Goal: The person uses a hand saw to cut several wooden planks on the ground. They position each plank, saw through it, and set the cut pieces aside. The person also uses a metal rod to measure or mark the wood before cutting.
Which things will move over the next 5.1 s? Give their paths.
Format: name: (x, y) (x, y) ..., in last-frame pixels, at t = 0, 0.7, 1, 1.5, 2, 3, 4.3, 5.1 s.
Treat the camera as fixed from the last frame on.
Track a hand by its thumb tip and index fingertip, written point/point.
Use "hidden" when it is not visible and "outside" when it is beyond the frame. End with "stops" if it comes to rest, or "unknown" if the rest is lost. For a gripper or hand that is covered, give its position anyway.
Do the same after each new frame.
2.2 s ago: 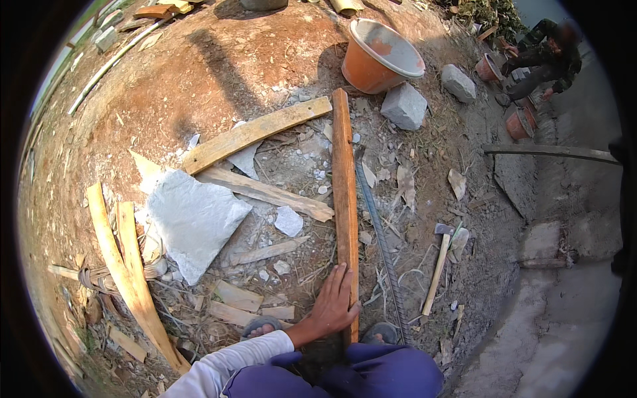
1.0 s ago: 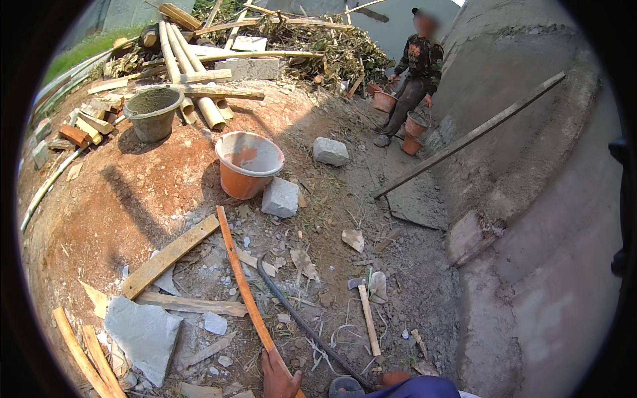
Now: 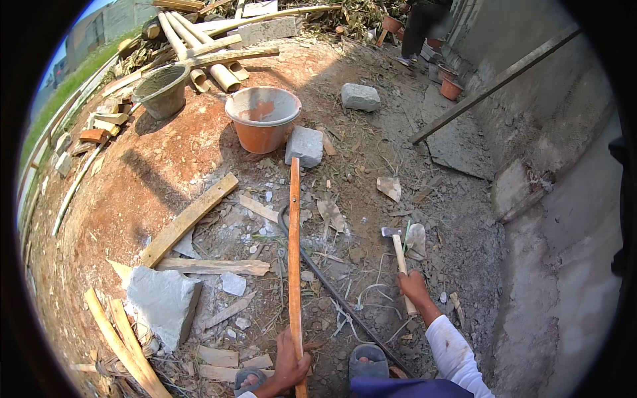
long reddish-brown wooden beam: (295, 284) (274, 280) (278, 283) (280, 287) (282, 287) (286, 288) (300, 300) (293, 294)
hatchet with wooden handle: (401, 264) (359, 250) (309, 288) (331, 256) (330, 252) (377, 208) (388, 261) (388, 261)
left hand: (304, 355)/(292, 328) (257, 347)/(246, 318) (267, 348)/(258, 338) (267, 350)/(257, 344) (270, 352)/(257, 347) (276, 355)/(264, 351) (331, 355)/(303, 353) (186, 235)/(173, 213)
right hand: (399, 275)/(404, 279) (371, 283)/(379, 281) (340, 305)/(357, 299) (361, 267)/(378, 260) (356, 259)/(370, 247) (390, 228)/(405, 231) (295, 301)/(307, 292) (293, 314)/(307, 307)

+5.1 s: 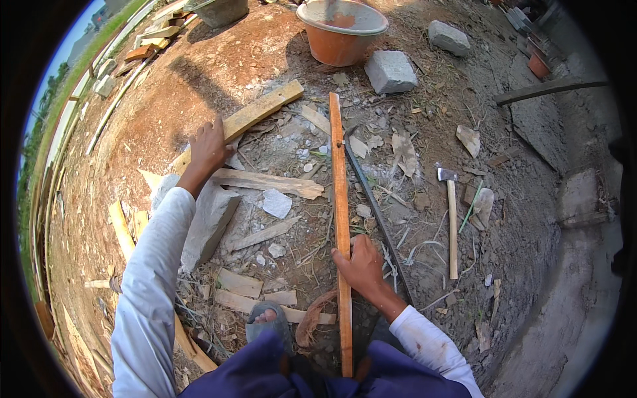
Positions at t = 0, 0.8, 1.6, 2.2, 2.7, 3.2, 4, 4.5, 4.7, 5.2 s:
hooked steel rebar crowbar: (378, 219) (378, 219) (378, 219) (383, 234) (388, 242) (393, 241) (476, 286) (442, 301) (442, 303) (450, 300)
pale plank with holes at both ends: (239, 121) (293, 173) (284, 176) (285, 181) (282, 183) (284, 181) (283, 184) (290, 183) stops
left hand: (232, 143)/(220, 119) (274, 194)/(271, 162) (259, 196)/(258, 165) (260, 203)/(260, 168) (314, 212)/(310, 179) (360, 276)/(370, 255) (324, 212)/(317, 186) (309, 190)/(304, 164) stops
right hand: (336, 252)/(353, 247) (338, 256)/(354, 253) (328, 265)/(346, 258) (391, 282)/(403, 272) (420, 321)/(429, 321) (425, 330)/(435, 328) unknown

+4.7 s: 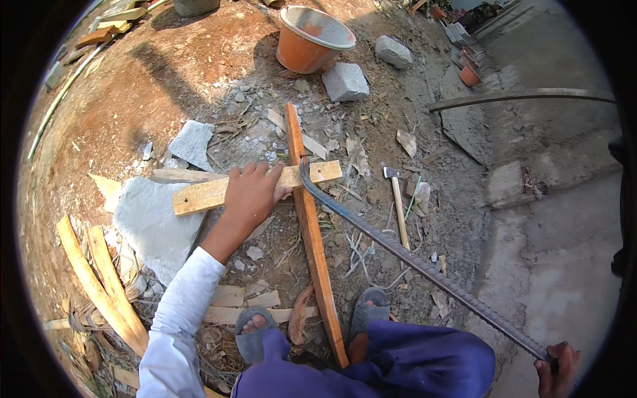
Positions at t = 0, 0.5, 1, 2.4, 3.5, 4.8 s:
hooked steel rebar crowbar: (423, 269) (428, 265) (436, 249) (353, 267) (327, 257) (380, 205)
pale plank with holes at both ends: (259, 185) (258, 186) (259, 186) (259, 183) (273, 181) (259, 187)
left hand: (287, 189)/(279, 163) (287, 190)/(280, 162) (287, 190)/(280, 163) (284, 184)/(258, 176) (297, 173)/(291, 153) (278, 200)/(268, 163)
right hand: (543, 361)/(549, 350) (549, 353)/(556, 342) (559, 344)/(570, 332) outside (370, 377)/(372, 378) (387, 297)/(397, 297)

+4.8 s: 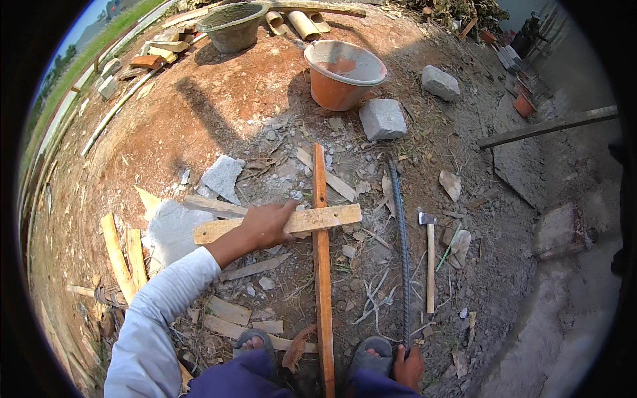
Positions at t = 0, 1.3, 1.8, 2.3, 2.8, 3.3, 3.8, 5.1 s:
long reddish-brown wooden beam: (321, 261) (279, 172) (238, 128) (194, 27) (158, 51) stops
hooked steel rebar crowbar: (405, 254) (351, 244) stops
pale plank with holes at both ends: (281, 223) (253, 236) stops
thin pale wooden plank: (137, 264) (137, 264) (137, 264) (137, 264) (137, 264) (137, 264) (137, 264) (93, 322)
left hand: (295, 238)/(291, 202) (299, 217)/(272, 195) (201, 180)/(195, 153) (200, 315)/(221, 303) (220, 328)/(235, 318) (139, 310)/(128, 309) (137, 316)/(141, 319) (146, 314)/(148, 296)
right hand: (400, 349)/(410, 350) (319, 315)/(335, 296) (299, 261)/(315, 245) (180, 36)/(213, 21) (266, 177)/(276, 157) (368, 246)/(368, 223) (409, 268)/(421, 240) (425, 278)/(432, 260)

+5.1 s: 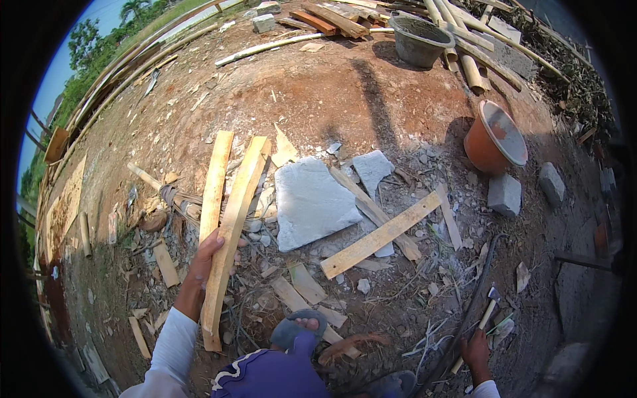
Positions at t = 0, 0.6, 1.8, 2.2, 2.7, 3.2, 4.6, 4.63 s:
hooked steel rebar crowbar: (468, 313) (457, 325) (463, 323) (443, 312) (436, 312) stops
thin pale wooden plank: (227, 239) (355, 249) (408, 277) (407, 243) (395, 230) (395, 231) (394, 252) (393, 253)
left hand: (224, 243)/(233, 227) (338, 284)/(344, 259) (404, 298)/(400, 280) (398, 269)/(395, 245) (373, 255)/(377, 229) (371, 254)/(375, 231) (377, 271)/(379, 256) (376, 271)/(379, 258)
right hand: (464, 342)/(477, 331) (450, 338)/(456, 338) (450, 372)/(436, 381) (442, 381)/(426, 392) (442, 384)/(426, 396) (438, 386)/outside (432, 386)/(416, 395) (433, 387)/(416, 396)

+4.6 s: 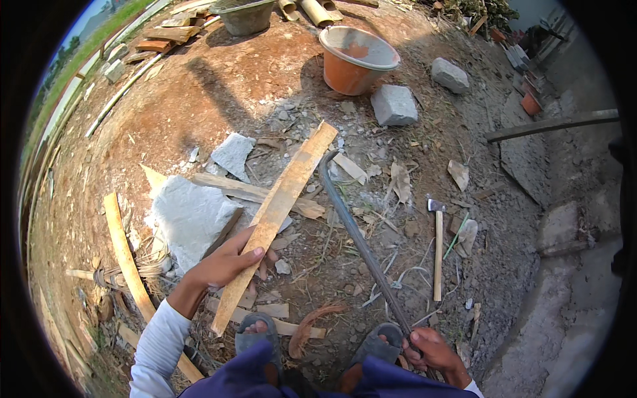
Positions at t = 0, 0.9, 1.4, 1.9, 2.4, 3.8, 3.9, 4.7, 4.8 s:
hooked steel rebar crowbar: (366, 257) (359, 245) (371, 229) (373, 241) (367, 254) (337, 272) (340, 273) (367, 257) (367, 263)
thin pale wooden plank: (271, 223) (268, 222) (262, 225) (270, 216) (168, 92) (186, 6) (186, 6) hidden hidden
left hand: (265, 248)/(272, 232) (263, 234)/(271, 239) (274, 230)/(272, 226) (272, 262)/(260, 238) (177, 80)/(170, 85) (335, 160)/(335, 158) (339, 156)/(337, 158) (105, 260)/(107, 260) (108, 277)/(112, 279)
right hand: (413, 330)/(403, 346) (404, 322)/(396, 344) (402, 313)/(391, 332) (386, 322)/(382, 326) (367, 308)/(372, 313) (377, 348)/(377, 351) (376, 345)/(375, 348) (367, 318)/(372, 322) (367, 319)/(372, 323)

